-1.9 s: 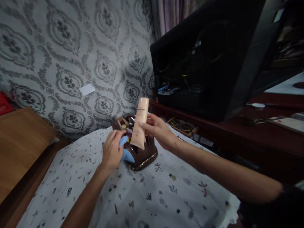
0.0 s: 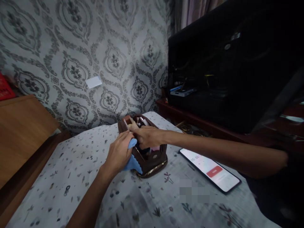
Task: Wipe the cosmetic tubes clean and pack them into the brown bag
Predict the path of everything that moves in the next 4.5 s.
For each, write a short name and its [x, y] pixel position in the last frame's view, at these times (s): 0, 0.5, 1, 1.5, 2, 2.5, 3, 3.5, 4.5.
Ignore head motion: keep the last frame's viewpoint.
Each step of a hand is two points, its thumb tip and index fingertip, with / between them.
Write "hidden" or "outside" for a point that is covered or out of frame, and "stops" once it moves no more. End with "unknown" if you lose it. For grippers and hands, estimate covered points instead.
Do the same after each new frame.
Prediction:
beige cosmetic tube: [135, 129] [133, 127] [134, 127] [135, 127] [142, 135] stops
blue cleaning cloth: [132, 160] [132, 160] [132, 161] [132, 161] [133, 160] [133, 159] [118, 138] [119, 137] [118, 128]
left hand: [132, 141]/[136, 140] [131, 141]/[136, 139] [131, 141]/[136, 139] [132, 141]/[137, 139] [133, 140]/[137, 140] [133, 140]/[138, 139] [117, 124]/[119, 119] [126, 122]/[128, 121] [122, 111]/[123, 114]
right hand: [142, 148]/[131, 132] [141, 137]/[134, 131] unknown

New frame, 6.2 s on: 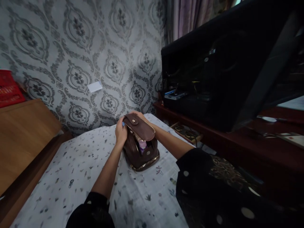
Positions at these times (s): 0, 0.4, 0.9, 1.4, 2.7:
blue cleaning cloth: [123, 124] [122, 134] [120, 150] [120, 149] [117, 158]
left hand: [126, 123]/[126, 116] [131, 132]/[129, 123] [133, 134]/[134, 125] [132, 135]/[134, 127] [124, 124]/[126, 118]
right hand: [129, 117]/[126, 117] [134, 125]/[131, 121] [144, 131]/[141, 123] [143, 140]/[144, 130] unknown

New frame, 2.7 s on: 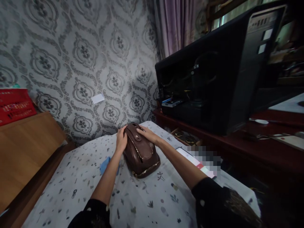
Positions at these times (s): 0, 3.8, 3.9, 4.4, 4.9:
brown leather cosmetic bag: [141, 151] [135, 147] [134, 149] stops

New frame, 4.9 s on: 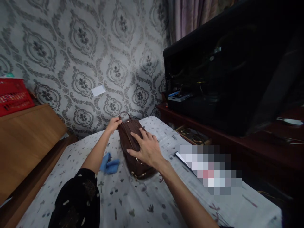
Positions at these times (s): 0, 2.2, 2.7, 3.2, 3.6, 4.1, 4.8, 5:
right hand: [128, 150]/[132, 133] [135, 144]/[134, 133] [129, 146]/[134, 134] [128, 147]/[134, 134] [129, 147]/[134, 134] [129, 147]/[133, 136] [130, 147]/[135, 134] [134, 149]/[142, 132]

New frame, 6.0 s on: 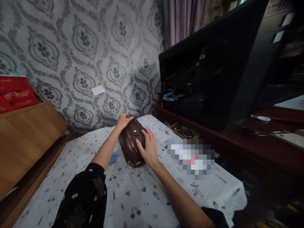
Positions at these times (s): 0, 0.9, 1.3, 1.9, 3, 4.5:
left hand: [133, 117]/[131, 119] [121, 121]/[120, 124] [124, 124]/[122, 127] [135, 117]/[132, 121] [126, 124]/[124, 127] [129, 124]/[126, 126]
right hand: [138, 140]/[141, 130] [134, 142]/[141, 131] [136, 141]/[145, 128] [143, 137]/[148, 130] [134, 142]/[141, 131] [135, 142]/[144, 130]

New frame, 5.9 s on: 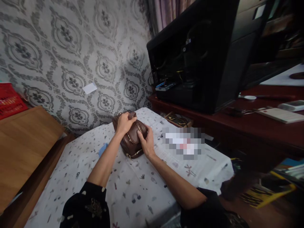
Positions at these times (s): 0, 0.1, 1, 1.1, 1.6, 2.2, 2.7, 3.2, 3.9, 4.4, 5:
left hand: [135, 118]/[133, 120] [134, 118]/[132, 120] [126, 124]/[125, 125] [129, 122]/[128, 120] [135, 117]/[134, 119] [128, 125]/[124, 127] [124, 127]/[122, 131] [136, 121]/[134, 122] [131, 125]/[130, 123] [124, 130]/[126, 130] [133, 129]/[132, 125]
right hand: [139, 131]/[143, 125] [137, 132]/[144, 125] [136, 133]/[143, 125] [140, 131]/[143, 125] [138, 131]/[143, 125] [132, 136]/[143, 124] [132, 136]/[143, 124] [139, 132]/[142, 124] [134, 134]/[142, 124] [132, 136]/[142, 124] [139, 133]/[142, 125]

